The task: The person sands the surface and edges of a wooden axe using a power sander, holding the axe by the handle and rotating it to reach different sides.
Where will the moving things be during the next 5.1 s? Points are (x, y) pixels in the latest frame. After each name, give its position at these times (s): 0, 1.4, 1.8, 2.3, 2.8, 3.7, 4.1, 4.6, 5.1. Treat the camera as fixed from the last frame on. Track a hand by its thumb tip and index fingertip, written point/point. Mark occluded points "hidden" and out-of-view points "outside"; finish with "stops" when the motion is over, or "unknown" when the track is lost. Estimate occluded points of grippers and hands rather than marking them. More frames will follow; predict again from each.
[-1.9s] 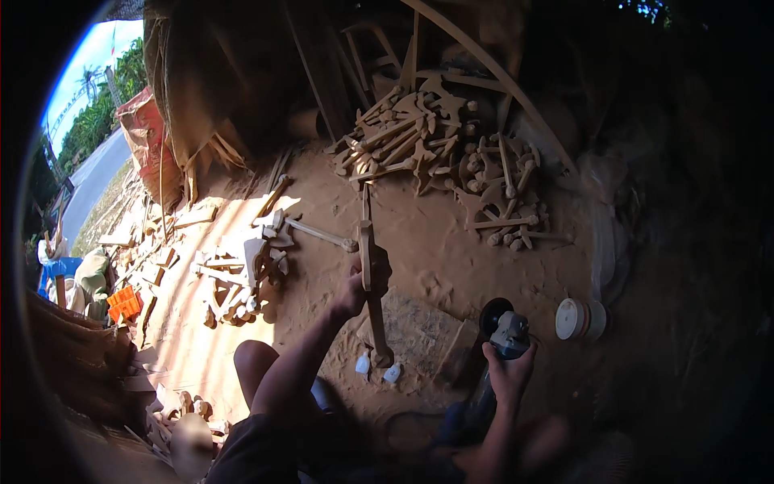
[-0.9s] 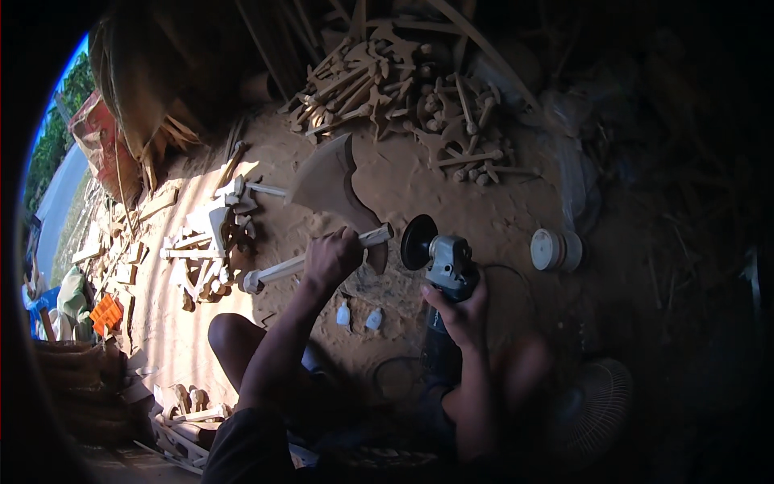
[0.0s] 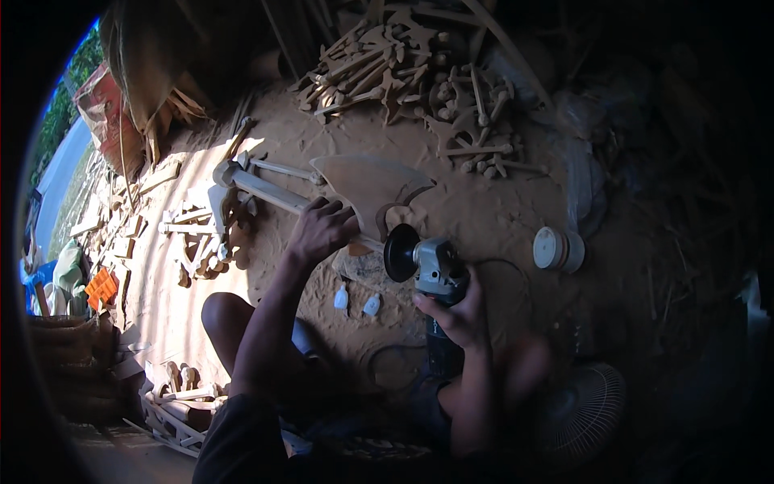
angle grinder with sanding disc: (440, 284) (541, 310) (535, 301) (542, 298) (536, 292) (535, 302) (549, 318) (570, 328) (573, 321)
wooden axe with broad blade: (329, 212) (348, 182) (221, 186) (201, 191) stops
wooden axe with knobbed handle: hidden (171, 429) (171, 429) (171, 429) (175, 426) (182, 387) (204, 255) (407, 259) (373, 262)
left hand: (347, 237)/(351, 222) (318, 229)/(314, 220) (208, 204)/(201, 195) (228, 401)/(218, 399) (221, 437)/(206, 446) (166, 365)/(170, 374) (217, 261)/(219, 251) (404, 274)/(402, 271) (328, 254)/(318, 247)
right hand: (420, 297)/(440, 262) (572, 284)/(554, 276) (562, 275)/(546, 273) (572, 273)/(556, 268) (574, 268)/(553, 267) (573, 277)/(555, 268) (582, 300)/(570, 288) (589, 313)/(583, 304) (587, 308)/(583, 301)

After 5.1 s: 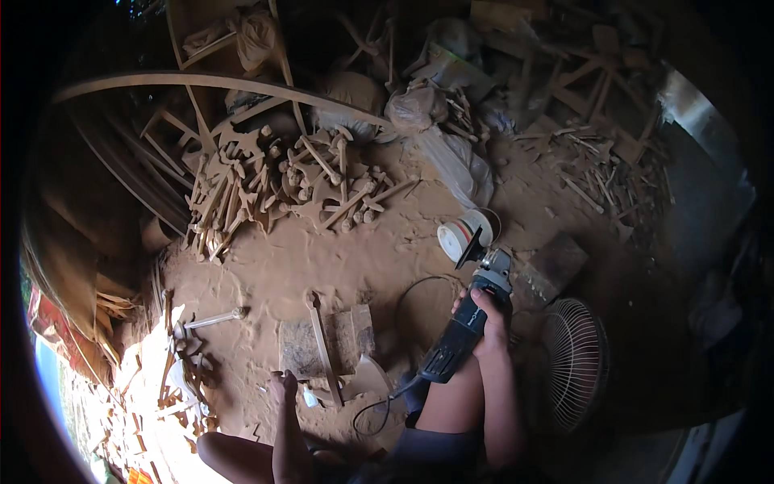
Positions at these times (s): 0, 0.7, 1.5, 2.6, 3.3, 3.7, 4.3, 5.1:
angle grinder with sanding disc: (474, 309) (463, 317) (344, 359) (321, 398) (326, 390) (322, 392) (328, 384) (339, 380)
wooden axe with knobbed handle: (328, 357) (334, 362) (353, 379) (349, 384) (354, 396) (355, 398) (353, 393) (350, 392)
left hand: (289, 371)/(281, 370) (353, 396)/(360, 395) (363, 406)/(366, 405) (358, 406)/(369, 417) stops
right hand: (476, 291)/(475, 285) (472, 291)/(465, 282) (352, 373)/(346, 338) (333, 405)/(313, 378) (338, 397)/(319, 370) (329, 403)/(317, 372) (340, 393)/(322, 365) (350, 390)/(334, 360)

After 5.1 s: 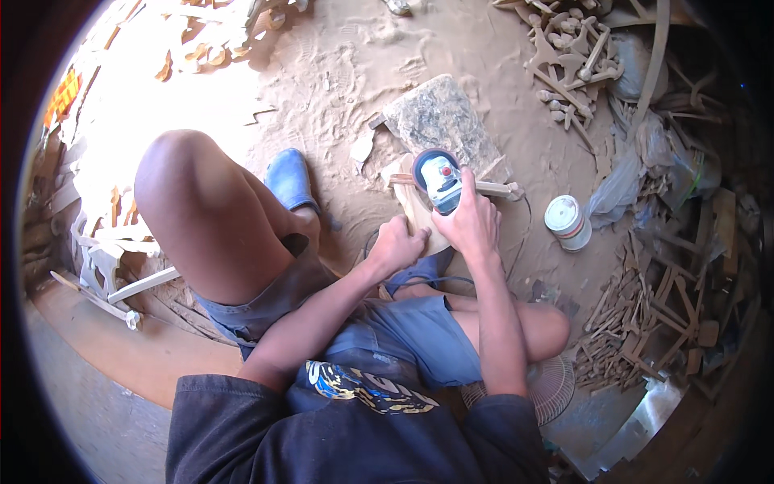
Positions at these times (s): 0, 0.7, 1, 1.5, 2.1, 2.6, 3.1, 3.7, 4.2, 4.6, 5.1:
angle grinder with sanding disc: (444, 186) (462, 193) (467, 194) (482, 199) (505, 200) (508, 206) (482, 203) (478, 205) (486, 205) (493, 205) (498, 208)
wooden axe with knobbed handle: (416, 194) (426, 186) (431, 186) (439, 187) (434, 190) (439, 185) (424, 175) (422, 177) (430, 181) (434, 181) (439, 184)
left hand: (429, 229)/(414, 239) (429, 228)/(415, 238) (429, 229)/(414, 239) (427, 229)/(413, 240) (413, 225)/(406, 213) (405, 205)/(396, 187) (409, 197)/(399, 170) (407, 204)/(401, 179) stops
right hand: (442, 210)/(468, 168) (456, 216)/(487, 181) (461, 216)/(493, 184) (473, 219)/(507, 192) (493, 219)/(531, 196) (493, 224)/(534, 201) (470, 224)/(505, 199) (466, 222)/(503, 197) (473, 222)/(512, 202) (481, 223)/(517, 205) (484, 223)/(519, 206)

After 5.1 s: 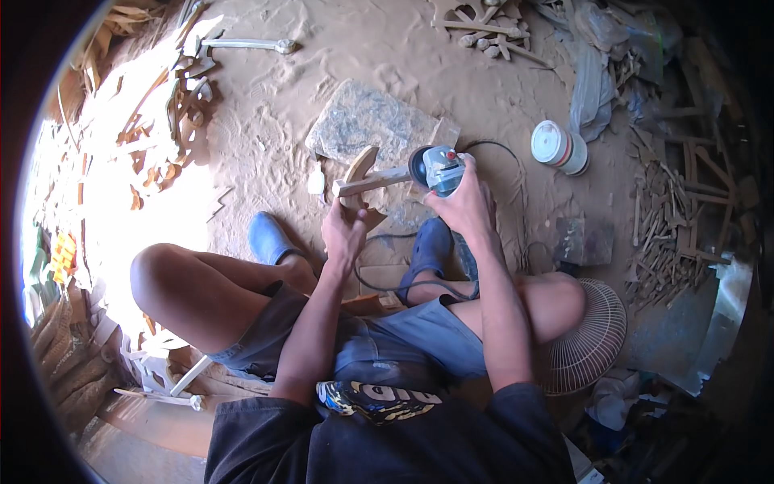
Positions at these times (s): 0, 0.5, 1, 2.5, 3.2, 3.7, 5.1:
angle grinder with sanding disc: (444, 173) (455, 174) (407, 185) (411, 192) (474, 168) (554, 171) (526, 198)
wooden axe with knobbed handle: (385, 179) (390, 176) (380, 192) (378, 188) (401, 174) (401, 172) (392, 153)
left hand: (362, 212)/(351, 196) (371, 204)/(353, 192) (387, 218)/(373, 205) (389, 218)/(373, 210) (374, 210)/(362, 198) (371, 206)/(351, 186) (333, 156)/(326, 169)
right hand: (436, 194)/(467, 159) (438, 194)/(478, 157) (404, 211)/(433, 158) (408, 221)/(436, 170) (457, 191)/(501, 157) (529, 183)/(580, 170) (505, 213)/(552, 190)

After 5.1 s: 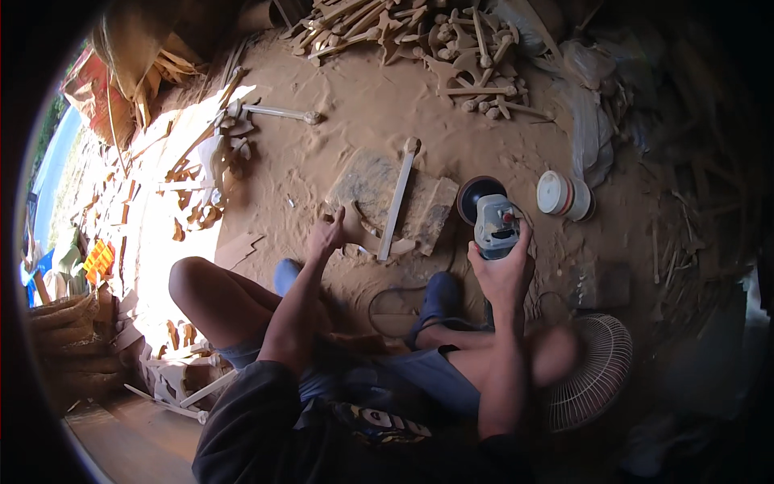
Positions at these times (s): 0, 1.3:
angle grinder with sanding disc: (496, 229) (399, 260)
left hand: (341, 211)/(337, 223) (343, 219)/(343, 204)
right hand: (477, 244)/(520, 218) (399, 280)/(413, 240)

